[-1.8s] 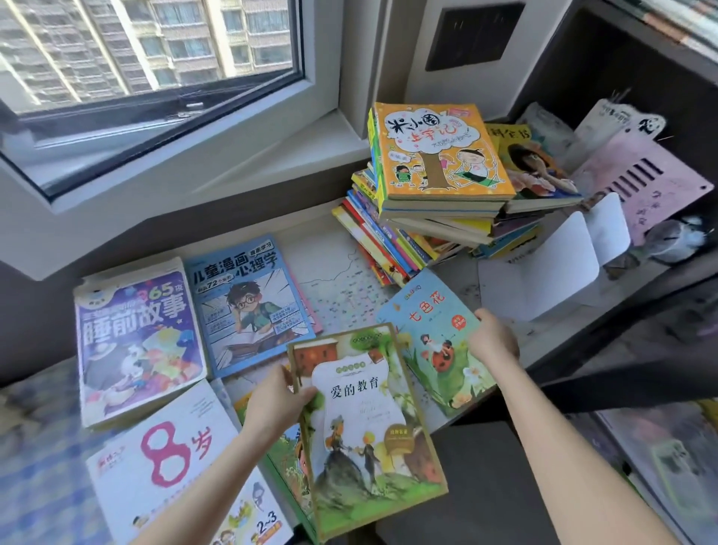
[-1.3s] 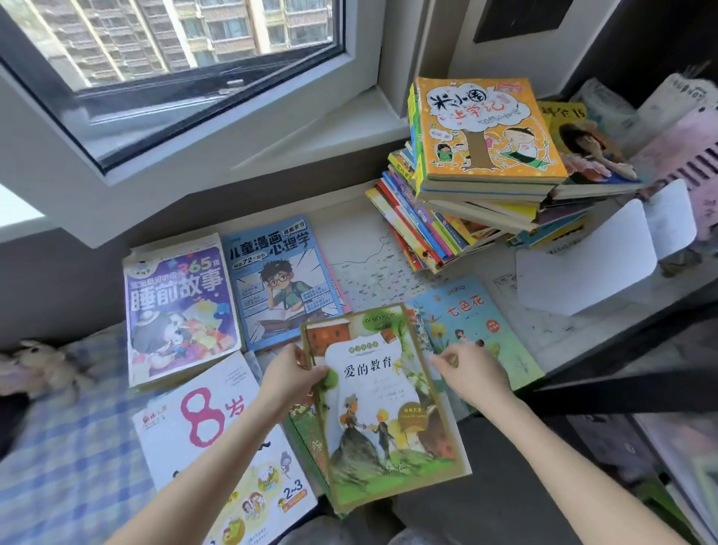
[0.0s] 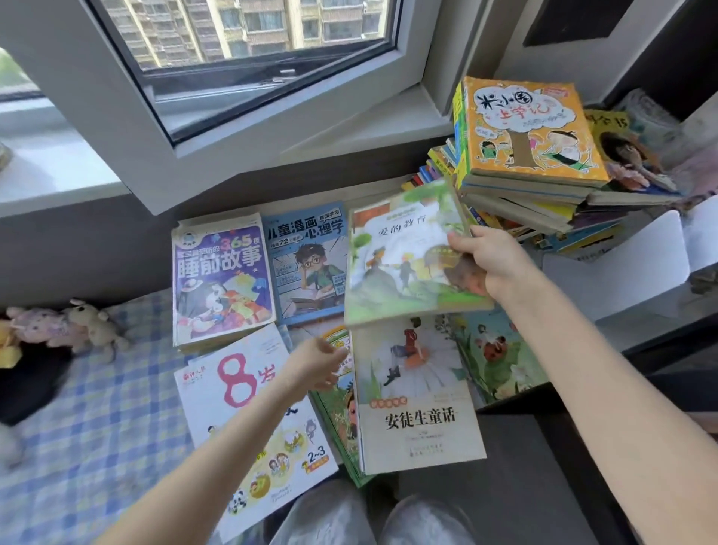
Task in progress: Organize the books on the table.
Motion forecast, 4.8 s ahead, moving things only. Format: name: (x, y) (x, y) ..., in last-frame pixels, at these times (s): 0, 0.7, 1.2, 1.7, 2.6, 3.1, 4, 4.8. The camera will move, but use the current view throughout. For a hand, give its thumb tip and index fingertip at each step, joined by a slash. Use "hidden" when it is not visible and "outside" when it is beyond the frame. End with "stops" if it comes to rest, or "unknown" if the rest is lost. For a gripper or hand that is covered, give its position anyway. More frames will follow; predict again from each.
light blue ladybug book (七色花): (499, 351) (499, 351) (499, 351) (499, 333) (504, 325) (485, 336) stops
olive green book (爱的教育): (413, 253) (451, 305) (384, 377) (378, 368) (367, 359) (420, 397) (437, 379) (435, 380)
cream fairy tale book (安徒生童话): (415, 391) (407, 386) (379, 388) (385, 448) (398, 434) (368, 454) (413, 395) (408, 398)
leaf and flower patterned book: hidden (460, 362) (460, 362) (460, 362) (460, 362) (410, 375) (332, 395) (329, 382)
left hand: (346, 350)/(340, 362) (355, 371)/(352, 380) (351, 334)/(337, 332) (340, 329)/(334, 350) (326, 332)/(330, 340) (378, 363)/(361, 367) (373, 381)/(396, 370) (349, 390)/(364, 378)
right hand: (443, 237)/(438, 237) (469, 304)/(467, 311) (418, 372)/(429, 385) (492, 370)/(494, 334) (504, 361)/(507, 338) (455, 333)/(464, 329) (381, 397)/(420, 339) (374, 394)/(418, 338)

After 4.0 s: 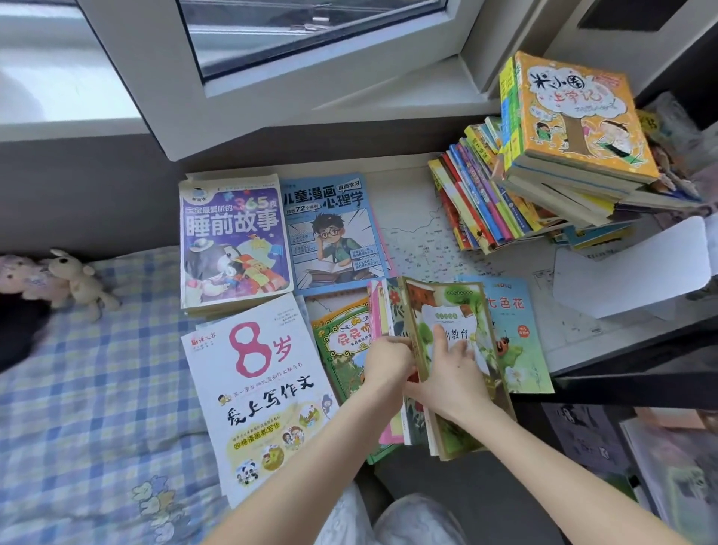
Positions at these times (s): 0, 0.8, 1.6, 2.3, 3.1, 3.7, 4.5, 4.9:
light blue ladybug book (七色花): (512, 334) (512, 334) (512, 334) (512, 334) (528, 328) (556, 305) (475, 325) (489, 316)
olive green book (爱的教育): (458, 362) (455, 363) (507, 346) (487, 350) (462, 371) (422, 335) (500, 406) (509, 390)
cream fairy tale book (安徒生童话): (429, 376) (424, 379) (489, 352) hidden hidden hidden hidden hidden
leaf and flower patterned book: (411, 371) (399, 360) (491, 346) (477, 367) (546, 329) (509, 311) (543, 277) (569, 284)
pink-bordered book (中华美德故事): (381, 360) (389, 362) (435, 357) (265, 410) (275, 370) stops
left hand: (393, 360)/(420, 350) (367, 368)/(384, 356) (412, 347)/(408, 341) (202, 402)/(188, 404) (432, 330)/(415, 336) (385, 302)/(379, 309) (459, 342)/(454, 332) (457, 317)/(436, 323)
right hand: (399, 376)/(439, 321) (392, 372)/(437, 320) (471, 353)/(486, 292) (452, 350)/(465, 295) (531, 327)/(541, 328) (561, 308)/(569, 316) (490, 309)/(512, 315) (506, 312)/(525, 304)

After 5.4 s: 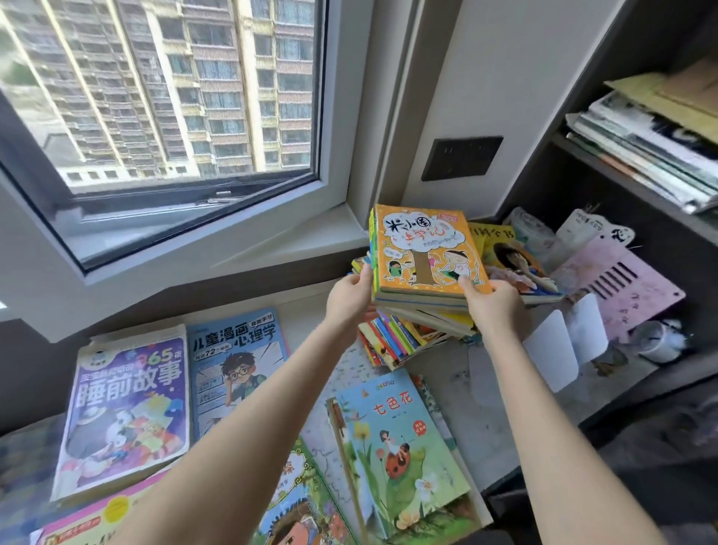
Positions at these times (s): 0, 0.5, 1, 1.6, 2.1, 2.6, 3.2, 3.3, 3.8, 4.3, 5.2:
orange cartoon book (米小圈): (429, 251) (472, 277) (433, 283) (469, 287) (423, 333) (291, 412) (305, 349) (306, 341) (311, 334) stops
bunch of pigeon detective books with green cover (鸽子侦探): (376, 264) (393, 265) (373, 294) (377, 294) (404, 291) (404, 291) (404, 291) (404, 291) (404, 291) (369, 319) (297, 419)
left hand: (364, 264)/(376, 284) (396, 299)/(383, 306) (389, 277)/(389, 297) (366, 307)/(371, 320) (299, 327)/(310, 347) (222, 399)/(228, 405) (275, 371)/(281, 365) (284, 364)/(289, 357) (309, 309)/(318, 331) (337, 312)/(340, 320) (204, 403)/(208, 411)
right hand: (469, 271)/(474, 293) (524, 301)/(523, 302) (482, 305)/(481, 309) (522, 316)/(526, 308) (473, 382)/(475, 373) (345, 467)/(344, 455) (345, 377)/(358, 365) (345, 388)/(363, 368) (404, 349)/(397, 339) (409, 355)/(405, 355) (338, 440)/(335, 434)

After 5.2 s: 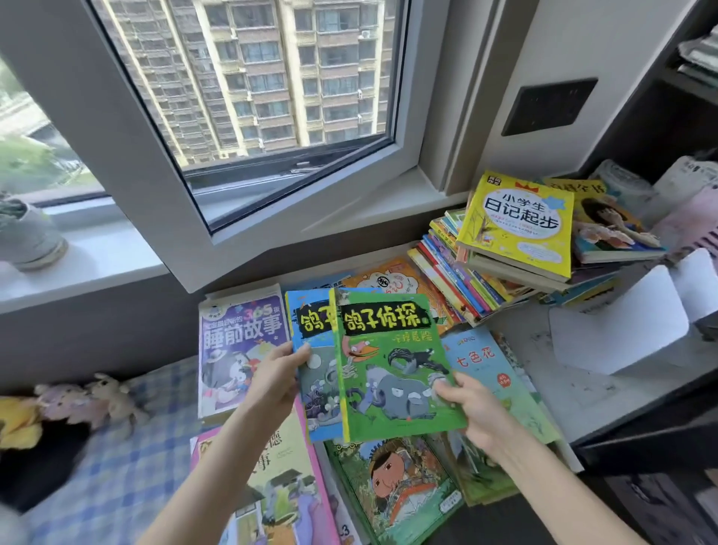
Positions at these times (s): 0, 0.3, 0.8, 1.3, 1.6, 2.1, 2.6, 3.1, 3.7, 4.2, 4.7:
bunch of pigeon detective books with green cover (鸽子侦探): (395, 363) (419, 367) (366, 373) (418, 374) (449, 388) (398, 365) (454, 413) outside outside outside outside
left hand: (312, 347)/(317, 354) (298, 345)/(309, 351) (349, 340)/(342, 356) (402, 349)/(399, 361) (438, 366)/(424, 361) (379, 376)/(367, 351) (416, 384)/(412, 374) outside outside (486, 536)/(492, 533) outside
right hand: (429, 385)/(425, 381) (455, 382)/(447, 371) (401, 381)/(415, 368) (477, 326)/(476, 337) (483, 358)/(505, 353) (428, 379)/(437, 342) (482, 424)/(496, 400) outside outside outside outside

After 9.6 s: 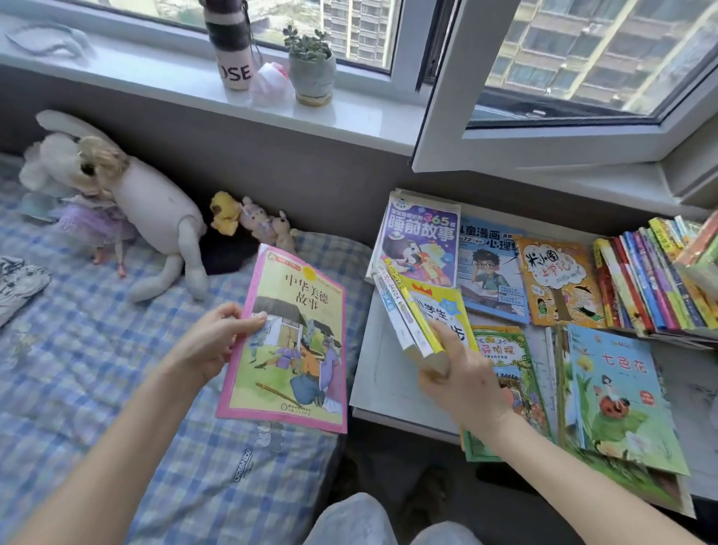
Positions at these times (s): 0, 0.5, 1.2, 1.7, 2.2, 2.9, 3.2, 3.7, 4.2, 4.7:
pink-bordered book (中华美德故事): (289, 339) (397, 365) hidden hidden hidden hidden hidden hidden hidden hidden
yellow diary book (日记起步): (438, 320) (583, 270) (399, 352) (404, 342) stops
white writing book with big pink 8: (402, 309) (562, 282) hidden hidden hidden hidden hidden hidden hidden hidden
pale yellow picture book (神笔马良): outside outside outside outside outside outside (696, 313) (615, 401) (701, 392) (701, 392)
blue and green Bambi book (小鹿斑比): hidden hidden hidden hidden hidden (679, 265) (659, 264) (553, 246) (584, 299) (638, 395)
bunch of storybooks with green Pinocchio cover: (701, 242) (701, 242) (701, 242) (701, 242) (678, 246) (624, 263) (592, 267) (462, 223) (500, 260) (513, 295)
left hand: (268, 316)/(251, 321) (377, 349)/(358, 349) (357, 289)/(356, 299) (521, 259)/(520, 269) (665, 255)/(660, 271) (681, 290)/(676, 291) (659, 296)/(653, 301) (538, 264)/(522, 258) (575, 293)/(536, 309) (515, 279)/(525, 290)
right hand: (429, 372)/(429, 316) (552, 293)/(597, 281) (363, 404)/(370, 374) outside/(717, 297) outside outside outside (665, 441)/(659, 444) (602, 323)/(600, 335) (661, 404)/(667, 412)

